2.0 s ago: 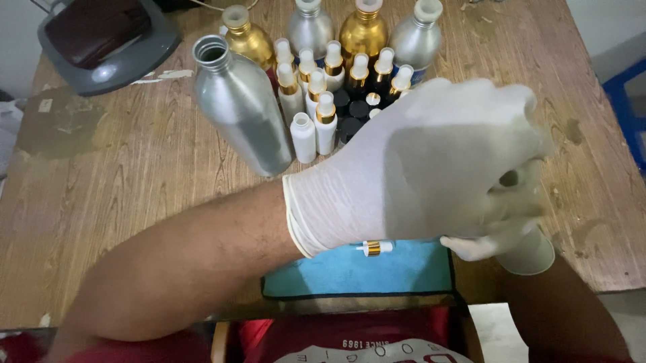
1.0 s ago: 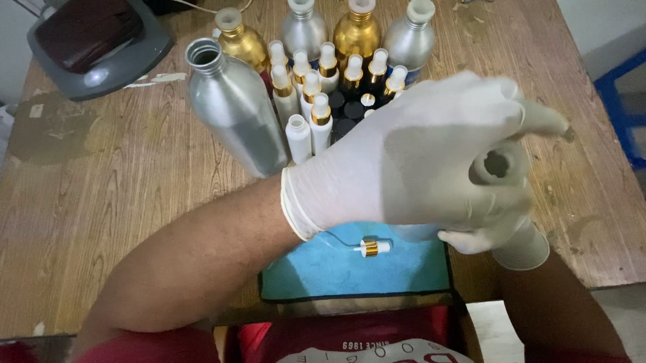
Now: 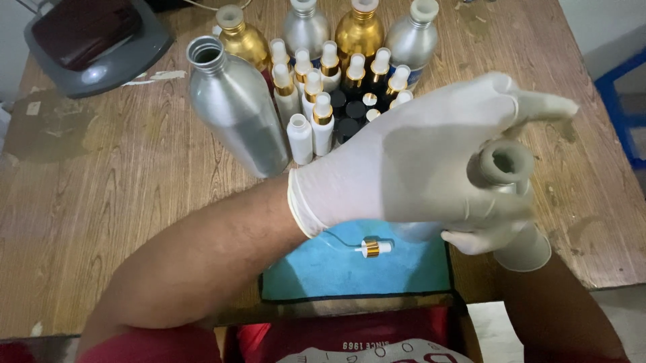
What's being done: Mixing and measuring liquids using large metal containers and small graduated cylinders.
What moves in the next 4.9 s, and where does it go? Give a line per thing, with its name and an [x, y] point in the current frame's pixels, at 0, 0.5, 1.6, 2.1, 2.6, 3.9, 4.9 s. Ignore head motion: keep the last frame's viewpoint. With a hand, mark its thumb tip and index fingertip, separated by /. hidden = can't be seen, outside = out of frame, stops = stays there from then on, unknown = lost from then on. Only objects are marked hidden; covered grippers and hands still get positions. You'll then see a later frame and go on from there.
large silver aluminium bottle: [469, 197] [469, 196] [463, 198] [489, 184] [531, 162] [480, 95] [480, 83]
white plastic bottle stopper: [506, 160] [502, 158] [501, 157] [505, 161] [628, 128] [534, 30] [531, 24]
left hand: [523, 214]/[573, 99] [520, 204]/[571, 86] [447, 156]/[478, 118] [519, 212]/[536, 170] [440, 169]/[446, 156] [413, 224]/[411, 212] [200, 60]/[193, 44]
right hand: [446, 226]/[453, 158] [414, 236]/[418, 195] [464, 241]/[475, 206] unknown

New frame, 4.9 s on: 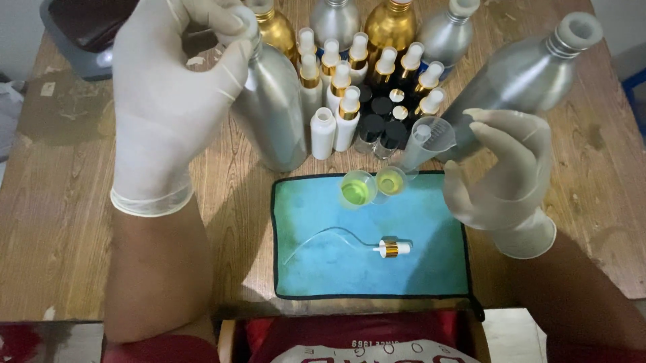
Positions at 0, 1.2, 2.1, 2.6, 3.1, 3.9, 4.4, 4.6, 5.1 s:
white plastic bottle stopper: [239, 22] [238, 36] [231, 38] [241, 42] [237, 47] [245, 40] stops
left hand: [231, 50]/[226, 33] [240, 39]/[228, 3] [245, 45]/outside [247, 55]/[250, 5] [280, 45]/outside [253, 40]/outside [253, 65]/outside [259, 45]/outside [259, 48]/outside
right hand: [452, 158]/[480, 127] [278, 121]/[282, 53] [277, 124]/[280, 54] [363, 203]/[360, 105] [570, 265]/[571, 208] [323, 171]/[299, 90] [314, 165]/[291, 85] [313, 163]/[290, 84] [315, 159]/[293, 88]

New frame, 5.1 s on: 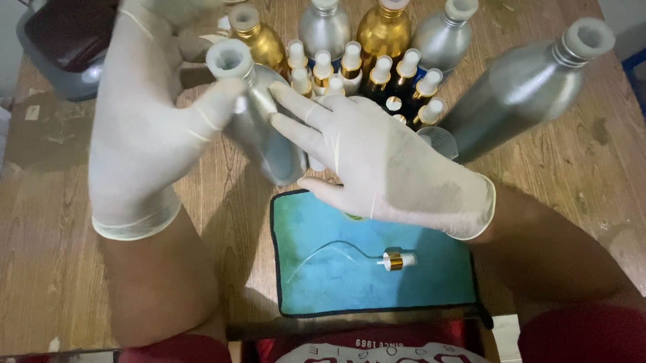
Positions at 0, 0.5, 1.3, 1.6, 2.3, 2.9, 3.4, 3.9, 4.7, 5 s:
small clear measuring cup: [393, 195] [393, 195] [393, 195] [393, 195] [385, 194] [382, 197] [375, 198] [372, 201] [382, 200] [394, 198]
left hand: [238, 81]/outside [257, 74]/outside [352, 232]/[346, 172] [354, 236]/[349, 169] [353, 228]/[352, 173] [355, 228]/[355, 178] [355, 228]/[354, 177] [355, 228]/[353, 177] [354, 229]/[354, 178] [352, 232]/[348, 173]
right hand: [307, 185]/[279, 113] [327, 199]/[302, 123] [408, 224]/[411, 182] [386, 224]/[380, 187] [382, 213]/[378, 192] [388, 212]/[378, 190] [392, 213]/[386, 183] [396, 212]/[383, 186] [391, 211]/[386, 188] [393, 210]/[385, 193]

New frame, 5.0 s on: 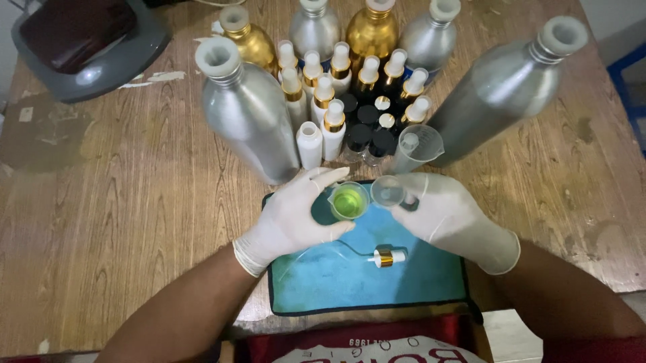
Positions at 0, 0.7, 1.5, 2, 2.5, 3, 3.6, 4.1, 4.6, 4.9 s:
large silver aluminium bottle: [250, 119] [250, 119] [250, 119] [252, 111] [257, 119] [229, 151] [283, 181] stops
white plastic bottle stopper: [217, 56] [217, 56] [217, 56] [219, 48] [228, 59] [181, 105] [267, 152] [265, 144] [270, 146] [268, 150]
left hand: [348, 228]/[344, 170] [342, 220]/[336, 165] [260, 190]/[201, 163] [297, 151]/[184, 76] [293, 149]/[204, 83] [263, 191]/[207, 98] [291, 228]/[286, 150] [242, 242]/[200, 101] [270, 192]/[275, 103] [253, 175]/[278, 119]
right hand: [388, 206]/[381, 190] [384, 207]/[382, 186] [452, 222]/[477, 216] [458, 164]/[467, 123] [436, 157]/[439, 123] [425, 164]/[431, 120] [363, 210]/[350, 124] [326, 230]/[312, 126] [330, 227]/[304, 149] [330, 228]/[306, 153]

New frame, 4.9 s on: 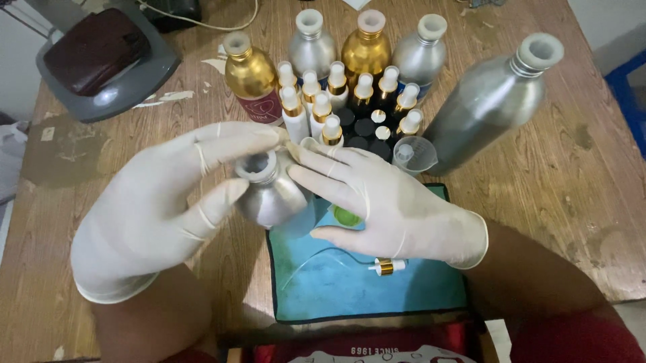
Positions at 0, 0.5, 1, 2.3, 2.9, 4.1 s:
large silver aluminium bottle: [275, 196] [272, 191] [273, 190] [270, 195] [269, 199] [289, 223]
white plastic bottle stopper: [256, 164] [254, 157] [252, 155] [251, 162] [246, 155] [316, 208]
left hand: [241, 188]/[263, 137] [263, 179]/[261, 117] [245, 192]/[254, 122] [234, 188]/[251, 126] [275, 186]/[266, 145] [325, 222]/[316, 175]
right hand: [319, 237]/[294, 166] [316, 232]/[294, 162] [318, 233]/[293, 162] [319, 229]/[294, 166] [319, 232]/[290, 165] [393, 243]/[382, 160]

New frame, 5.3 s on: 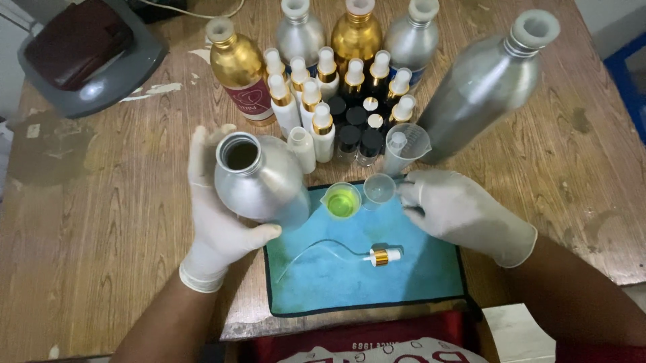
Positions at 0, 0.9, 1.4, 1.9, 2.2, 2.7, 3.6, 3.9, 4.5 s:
large silver aluminium bottle: [262, 186] [263, 185] [265, 192] [292, 209] [303, 206] [312, 202] stops
small clear measuring cup: [380, 189] [379, 191] [390, 187] [392, 193] [392, 192] [393, 196] stops
left hand: [281, 234]/[200, 135] [296, 240]/[257, 160] [289, 245]/[252, 148] [296, 251]/[267, 156] [303, 250]/[282, 161] [304, 239]/[297, 154] [296, 237]/[302, 155] [293, 236]/[302, 152] [287, 231]/[302, 152]
right hand: [408, 212]/[401, 198] [375, 210]/[378, 185] [384, 205]/[387, 189] [386, 208]/[391, 187] [385, 210]/[390, 188] [385, 214]/[387, 189] [382, 218]/[385, 193] stops

